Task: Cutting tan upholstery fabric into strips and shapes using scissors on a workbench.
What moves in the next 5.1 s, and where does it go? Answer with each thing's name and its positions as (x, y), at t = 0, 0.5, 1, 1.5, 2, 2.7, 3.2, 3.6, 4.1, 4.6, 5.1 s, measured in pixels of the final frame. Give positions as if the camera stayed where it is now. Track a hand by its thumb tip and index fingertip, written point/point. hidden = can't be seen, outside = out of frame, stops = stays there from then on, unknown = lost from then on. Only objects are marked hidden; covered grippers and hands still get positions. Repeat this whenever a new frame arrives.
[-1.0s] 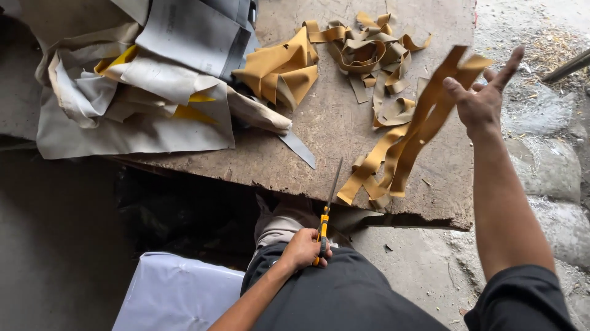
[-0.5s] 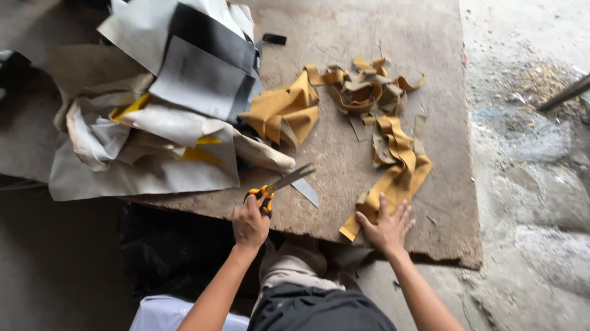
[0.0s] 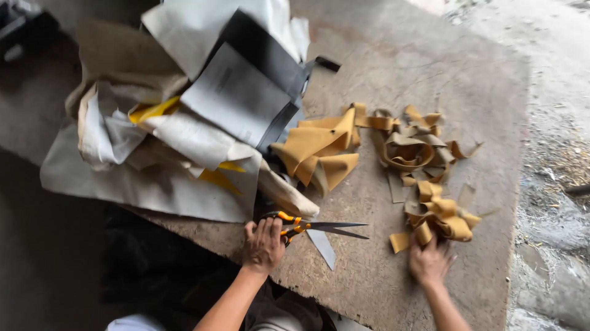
orange and black scissors: (302, 225) (300, 222) (296, 219) (296, 219) (295, 218) (297, 216) (300, 213) (299, 215) (300, 213) (308, 215) (300, 235)
bunch of long tan fabric strips: (441, 221) (413, 190) stops
large tan fabric piece: (319, 150) (319, 150) (327, 151) (376, 160) (405, 209) (406, 213) (468, 142) (458, 166) (447, 191) (425, 222) (432, 236)
left hand: (275, 233)/(280, 222) (279, 238)/(282, 222) (281, 232)/(278, 220) (280, 235)/(280, 221) (280, 236)/(280, 219) (284, 231)/(281, 222) (280, 235)/(281, 218) (283, 236)/(281, 215) (278, 232)/(276, 212) (288, 233)/(274, 227) (347, 311)/(333, 316)
right hand: (413, 237)/(432, 227) (386, 139)/(389, 113) (288, 157)/(287, 130) (415, 155)/(394, 136) (437, 253)/(471, 255) (436, 185)/(451, 166) (528, 66)/(534, 76) unknown

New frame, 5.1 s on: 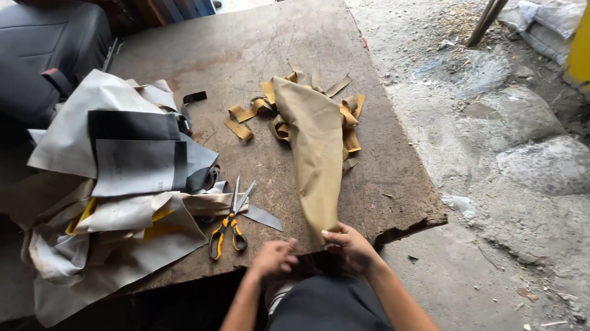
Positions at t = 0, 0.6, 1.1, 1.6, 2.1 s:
large tan fabric piece: (316, 152) (304, 168) (302, 165) (313, 170) (311, 176)
left hand: (292, 239)/(294, 252) (309, 253)/(311, 266) (314, 257)/(310, 273) (328, 268)/(311, 251) (315, 263)/(315, 261)
right hand: (324, 235)/(325, 231) (313, 212)/(311, 219) (313, 189)/(315, 200) (349, 202)/(351, 205) (359, 224)/(357, 224)

